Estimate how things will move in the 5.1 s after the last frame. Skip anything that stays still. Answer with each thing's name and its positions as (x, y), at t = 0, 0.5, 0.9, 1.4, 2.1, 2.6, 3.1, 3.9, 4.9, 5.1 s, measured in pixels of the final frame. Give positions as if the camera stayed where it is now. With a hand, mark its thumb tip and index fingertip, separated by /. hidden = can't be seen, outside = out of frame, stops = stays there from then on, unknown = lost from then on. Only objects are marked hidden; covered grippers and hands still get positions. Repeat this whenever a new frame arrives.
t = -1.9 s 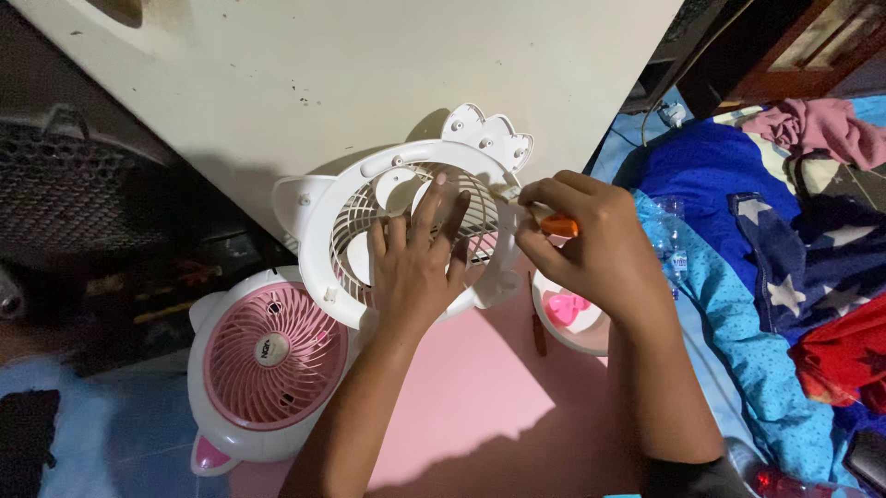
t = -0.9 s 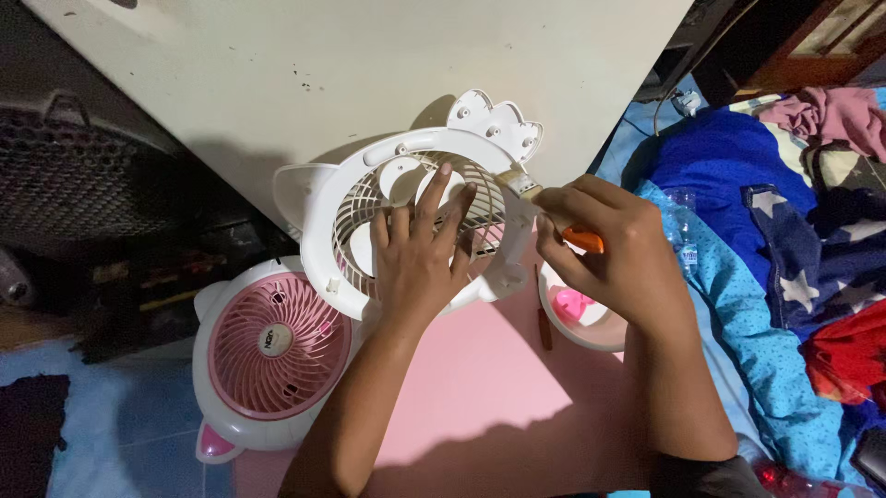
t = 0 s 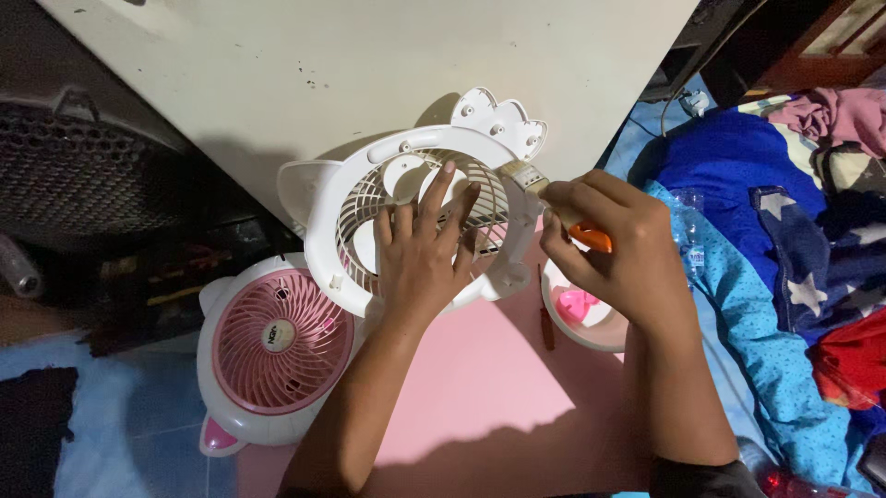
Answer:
paintbrush with orange-tipped handle: (556, 203) (556, 210) (555, 204) (555, 217) (559, 207) (554, 202) (551, 203) (566, 211) (575, 206) (576, 211)
left hand: (475, 232)/(465, 187) (465, 240)/(464, 195) (471, 239)/(470, 184) (465, 244)/(466, 194) (467, 234)/(462, 198) (464, 237)/(455, 213) (473, 236)/(459, 209) stops
right hand: (549, 227)/(548, 197) (546, 236)/(545, 205) (549, 224)/(550, 198) (544, 245)/(544, 212) (557, 219)/(554, 196) (551, 219)/(549, 199) (544, 219)/(545, 197) (563, 229)/(559, 202) (577, 198)/(570, 193) (579, 198)/(573, 205)

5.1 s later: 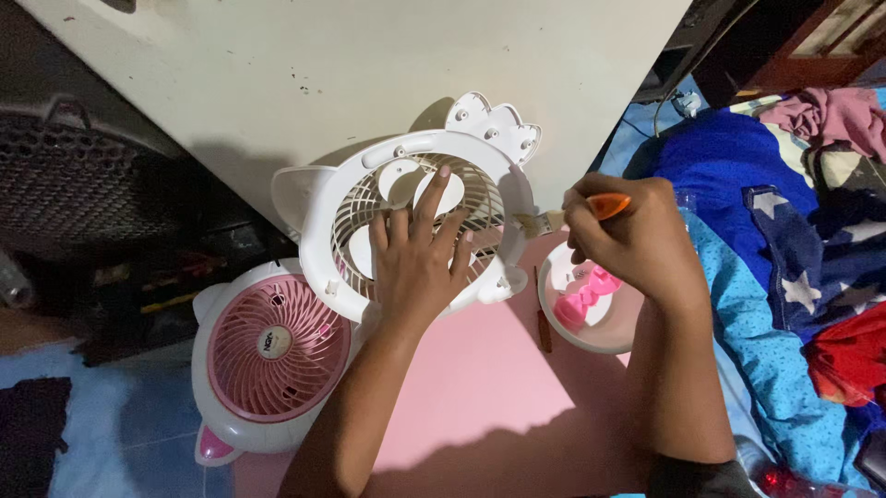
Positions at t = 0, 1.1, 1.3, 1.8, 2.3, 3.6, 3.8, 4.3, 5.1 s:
paintbrush with orange-tipped handle: (569, 214) (564, 189) (544, 198) (522, 204) (502, 204) (518, 197) (520, 200) (529, 207) (550, 198)
left hand: (465, 232)/(456, 213) (464, 235)/(450, 219) (466, 238)/(449, 227) (468, 252)/(456, 220) (481, 259)/(460, 208) (460, 241)/(447, 231) (458, 244)/(446, 230) (459, 243)/(447, 228) (465, 241)/(451, 222)
right hand: (571, 202)/(566, 209) (555, 191)/(556, 178) (542, 207)/(544, 176) (527, 234)/(517, 200) (523, 234)/(495, 204) (524, 217)/(508, 172) (526, 220)/(510, 179) (535, 225)/(519, 189) (559, 214)/(544, 181)

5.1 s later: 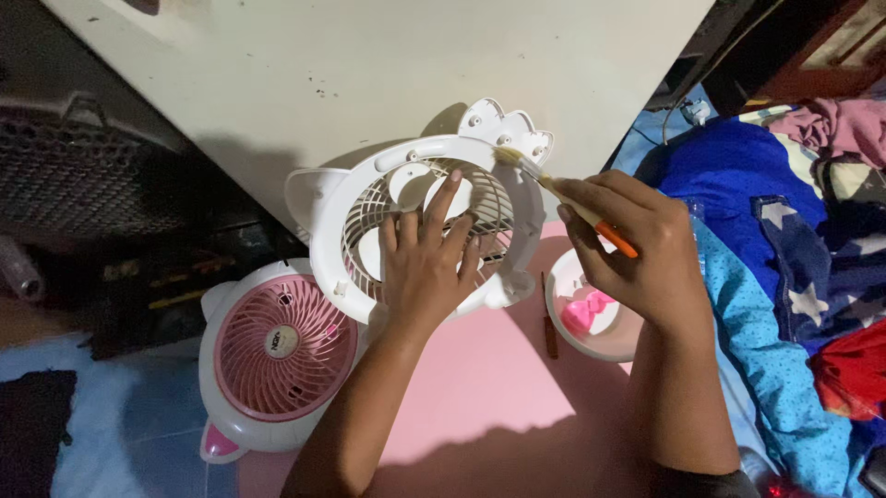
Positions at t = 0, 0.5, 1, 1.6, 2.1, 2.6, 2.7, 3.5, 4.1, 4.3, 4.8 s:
right hand: (572, 214)/(557, 181) (576, 221)/(563, 187) (572, 219)/(564, 191) (573, 215)/(563, 186) (568, 234)/(559, 203) (570, 226)/(551, 192) (568, 227)/(551, 194) (575, 225)/(567, 196) (575, 226)/(567, 201) (575, 216)/(569, 189) (556, 213)/(545, 178)

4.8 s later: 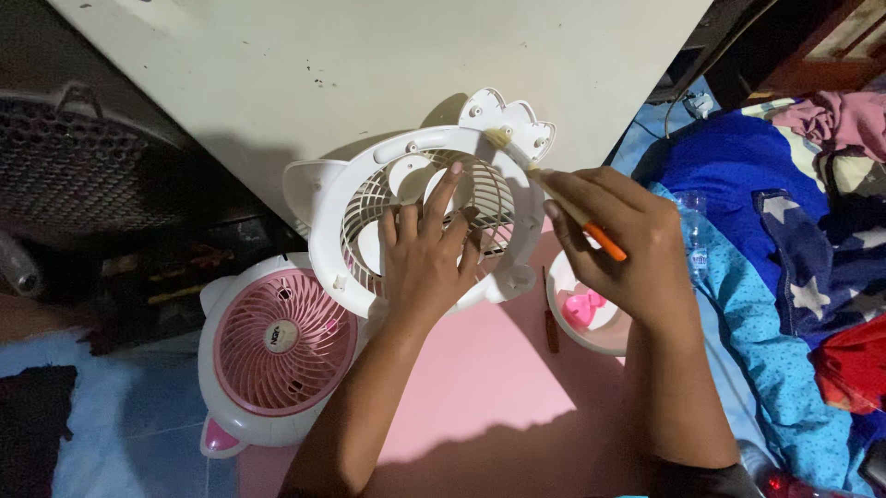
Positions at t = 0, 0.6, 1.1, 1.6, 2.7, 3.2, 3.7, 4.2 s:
paintbrush with orange-tipped handle: (552, 192) (537, 191) (535, 192) (522, 198) (481, 221) (443, 224) (423, 223) (420, 222)
left hand: (470, 237)/(458, 221) (471, 242)/(460, 225) (473, 237)/(457, 222) (467, 242)/(462, 222) (383, 227)/(360, 191) (343, 221)/(274, 185) (346, 218)/(295, 186) (344, 219)/(290, 187)
right hand: (557, 208)/(546, 172) (538, 212)/(532, 175) (534, 211)/(531, 178) (520, 215)/(521, 187) (488, 240)/(488, 214) (443, 246)/(439, 216) (420, 239)/(416, 210) (420, 236)/(411, 210)

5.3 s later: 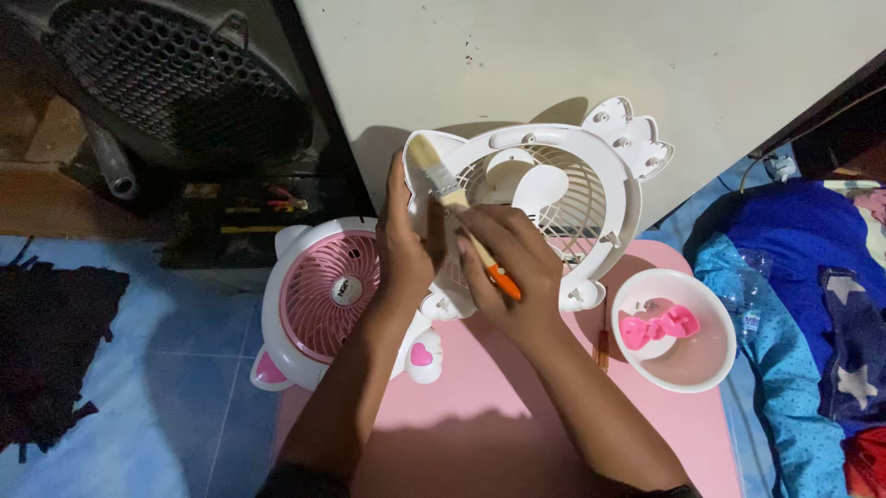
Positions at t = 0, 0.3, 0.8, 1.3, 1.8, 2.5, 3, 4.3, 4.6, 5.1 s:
paintbrush with orange-tipped handle: (462, 214) (462, 217) (485, 221) (485, 229) (485, 233) (524, 212) (519, 219) (525, 212) (473, 245) (485, 233)
left hand: (440, 204)/(398, 153) (433, 199)/(398, 150) (436, 207)/(398, 157) (438, 202)/(401, 157) (432, 203)/(397, 157) (436, 198)/(398, 155) (436, 198)/(397, 157) (436, 201)/(399, 157) (418, 202)/(398, 159) (408, 208)/(396, 156)
right hand: (465, 242)/(466, 210) (466, 248)/(461, 213) (492, 244)/(484, 214) (488, 256)/(480, 226) (489, 251)/(479, 227) (524, 222)/(522, 200) (521, 223)/(519, 214) (518, 224)/(529, 197) (464, 273)/(474, 236) (479, 254)/(482, 218)

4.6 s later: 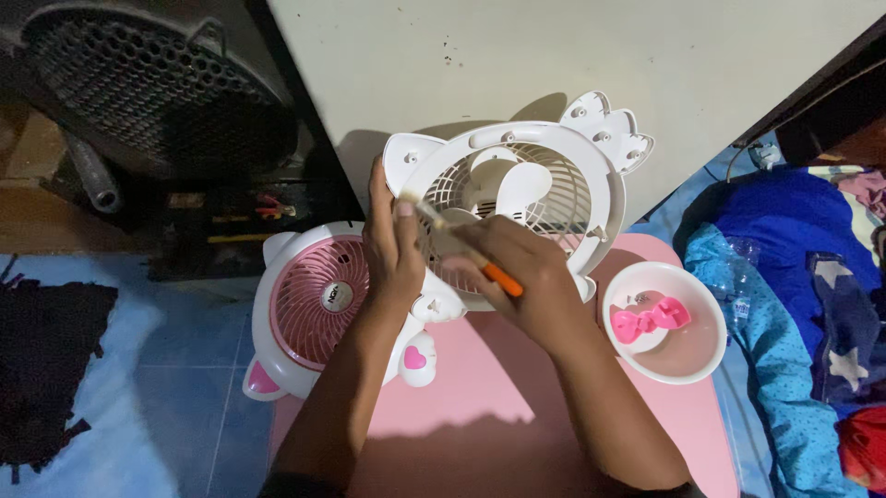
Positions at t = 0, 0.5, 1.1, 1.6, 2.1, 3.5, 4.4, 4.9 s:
paintbrush with orange-tipped handle: (458, 242) (470, 230) (468, 232) (512, 211) (496, 223) (470, 237) (506, 202) (514, 200)
left hand: (403, 200)/(381, 158) (392, 207)/(379, 154) (416, 202)/(383, 155) (430, 208)/(385, 154) (432, 209)/(386, 153) (434, 215)/(384, 155) (427, 208)/(381, 150) (432, 204)/(385, 150)
right hand: (451, 271)/(459, 233) (465, 251)/(466, 215) (463, 255)/(467, 219) (503, 221)/(514, 196) (489, 234)/(497, 211) (471, 253)/(469, 227) (503, 214)/(508, 187) (504, 203)/(517, 183)

